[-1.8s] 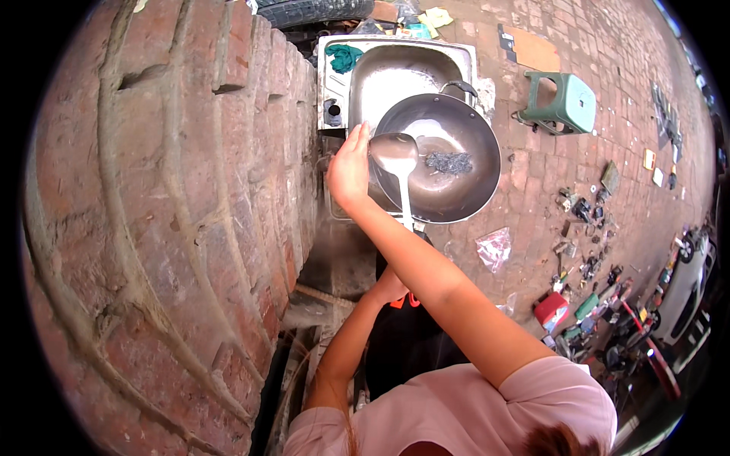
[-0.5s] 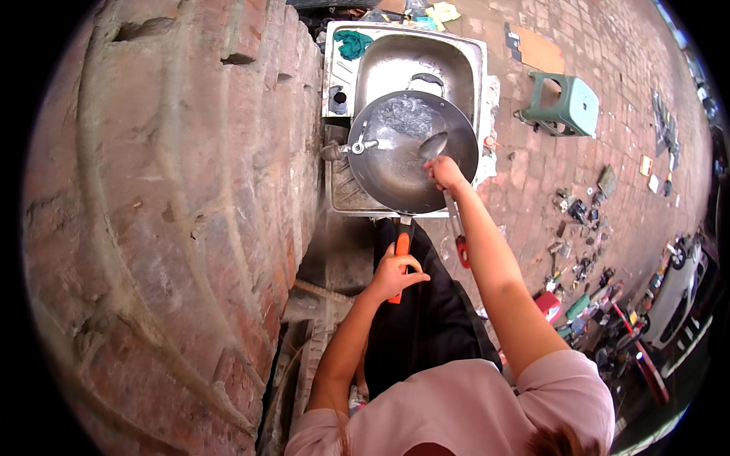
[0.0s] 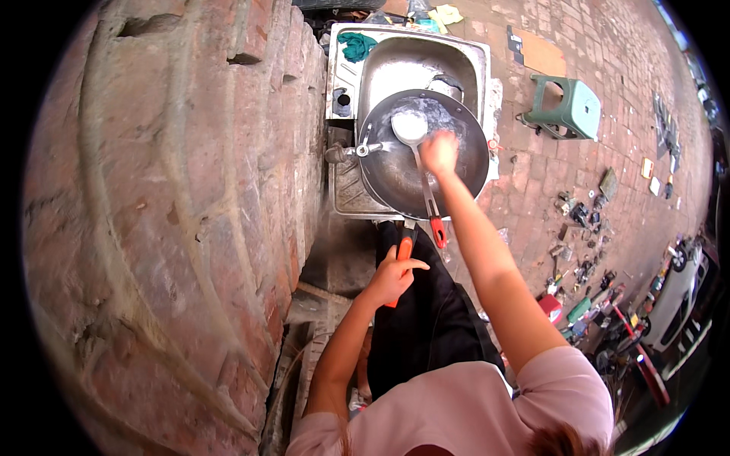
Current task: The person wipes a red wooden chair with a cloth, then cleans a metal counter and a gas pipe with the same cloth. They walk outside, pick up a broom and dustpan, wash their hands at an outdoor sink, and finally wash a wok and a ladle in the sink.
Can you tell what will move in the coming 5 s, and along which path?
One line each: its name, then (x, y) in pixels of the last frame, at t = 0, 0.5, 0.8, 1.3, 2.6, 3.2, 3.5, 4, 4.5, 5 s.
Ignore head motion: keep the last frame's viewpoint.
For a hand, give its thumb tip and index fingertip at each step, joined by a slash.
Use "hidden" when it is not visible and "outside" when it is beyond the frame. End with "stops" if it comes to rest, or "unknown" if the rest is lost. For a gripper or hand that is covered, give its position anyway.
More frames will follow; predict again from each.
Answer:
dark wok with orange handle: (423, 154) (417, 154) (412, 145) (410, 139) (424, 95) stops
metal ladle with red handle: (423, 173) (423, 173) (423, 173) (423, 173) (423, 173) (420, 96) (425, 101) (425, 103) (420, 103) (417, 100)
steel wool scrubber: (438, 123) (438, 123) (438, 123) hidden (442, 70) (435, 76) (451, 76) (426, 79) (427, 80) (429, 73)
left hand: (408, 273)/(425, 268) (405, 266)/(388, 232) (393, 237)/(384, 230) (385, 227)/(375, 225) (423, 179)/(409, 170) (413, 170)/(409, 190) (407, 174)/(404, 193) stops
right hand: (425, 143)/(438, 135) (454, 60)/(458, 75) (443, 47)/(449, 61) (401, 77)/(410, 63) (409, 90)/(433, 76) (425, 97)/(424, 90) (443, 88)/(444, 82) (422, 94)/(420, 88) (431, 113)/(425, 106) (429, 92)/(427, 87)

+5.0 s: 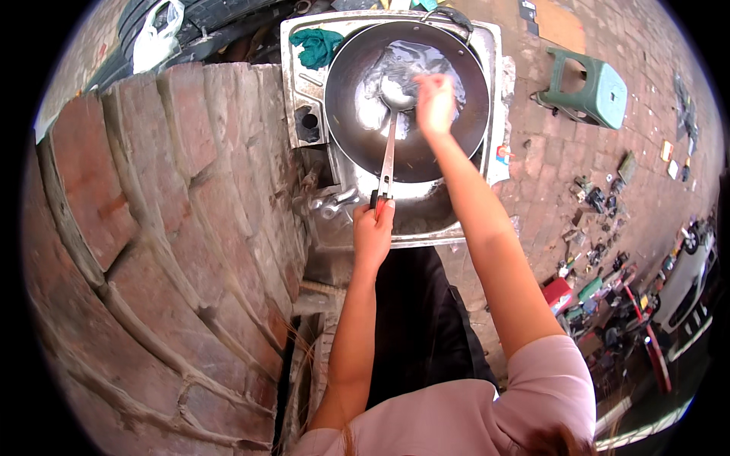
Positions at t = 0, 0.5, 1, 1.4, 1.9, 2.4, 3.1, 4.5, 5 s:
metal ladle with red handle: (390, 142) (389, 136) (378, 138) (395, 136) (394, 136) (400, 143) (382, 173) (398, 186) (388, 169)
steel wool scrubber: (411, 84) (375, 163) (372, 134) (409, 110) (429, 112) (387, 78) (371, 115) (380, 146) (422, 83)
left hand: (392, 203)/(392, 222) (389, 199)/(392, 224) (404, 211)/(393, 220) (393, 211)/(391, 215) (389, 207)/(385, 207) (396, 214)/(392, 211) (383, 208)/(387, 232) (392, 225)/(387, 233) (388, 221)/(384, 242)
right hand: (419, 89)/(416, 83) (406, 170)/(390, 161) (379, 117)/(382, 117) (401, 110)/(394, 109) (427, 121)/(428, 112) (402, 83)/(399, 76) (393, 125)/(384, 118) (407, 140)/(391, 134) (430, 98)/(420, 84)

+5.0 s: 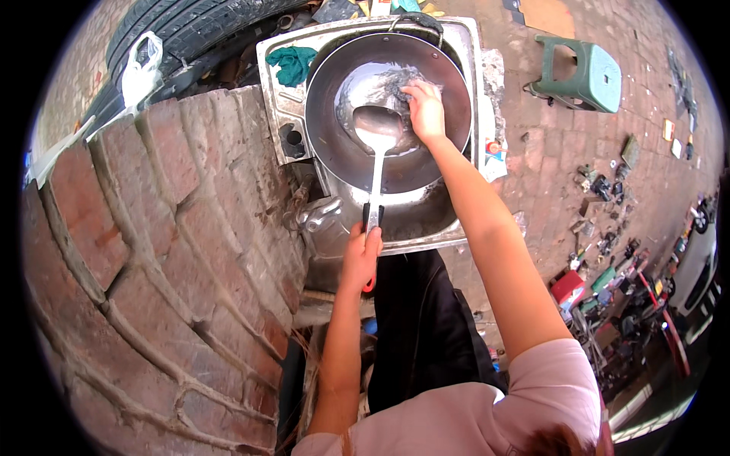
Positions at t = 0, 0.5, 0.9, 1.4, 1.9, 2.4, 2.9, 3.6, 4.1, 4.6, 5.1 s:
metal ladle with red handle: (378, 178) (376, 182) (370, 182) (375, 182) (376, 183) (383, 182) (374, 182) (375, 183) (383, 183) (379, 201) (381, 196)
steel wool scrubber: (401, 89) (376, 117) (359, 114) (397, 96) (387, 120) (398, 122) (419, 83) (383, 121) (409, 107) (383, 53) (349, 82)
left hand: (378, 231)/(376, 252) (382, 236)/(382, 240) (380, 236)/(380, 240) (379, 236)/(380, 250) (382, 236)/(379, 234) (384, 238)/(383, 245) (379, 239)/(382, 249) (383, 237)/(382, 237) (383, 238)/(383, 235) (381, 261)/(391, 252) (388, 255)/(389, 237)
right hand: (411, 102)/(399, 90) (390, 126)/(379, 117) (381, 127)/(370, 117) (399, 110)/(393, 97) (379, 113)/(370, 114) (391, 107)/(384, 111) (406, 91)/(419, 78) (379, 117)/(370, 113) (402, 103)/(408, 100) (378, 65)/(385, 52) (390, 126)/(378, 122)

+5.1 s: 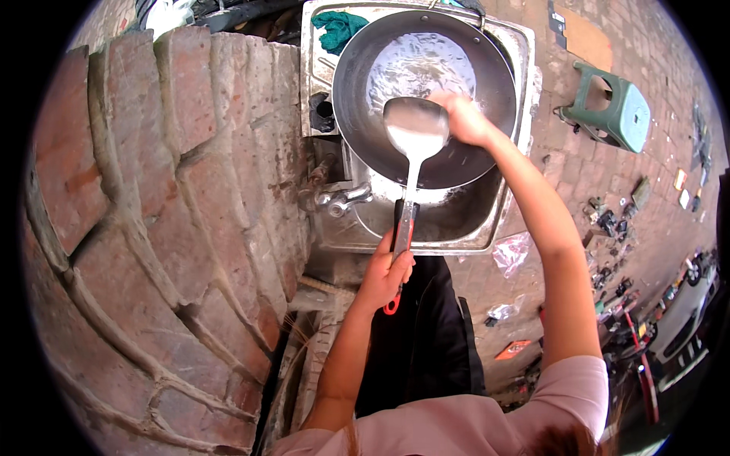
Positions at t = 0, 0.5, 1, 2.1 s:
dark wok with orange handle: (424, 100) (428, 99) (428, 99) (441, 103)
steel wool scrubber: (399, 61) (357, 86) (465, 85) (424, 32)
left hand: (408, 254)/(410, 233) (412, 249)/(417, 252) (411, 247)/(416, 238) (429, 258)/(431, 256)
right hand: (432, 117)/(421, 110) (371, 101)/(362, 94) (476, 106)/(470, 103) (449, 45)/(442, 39)

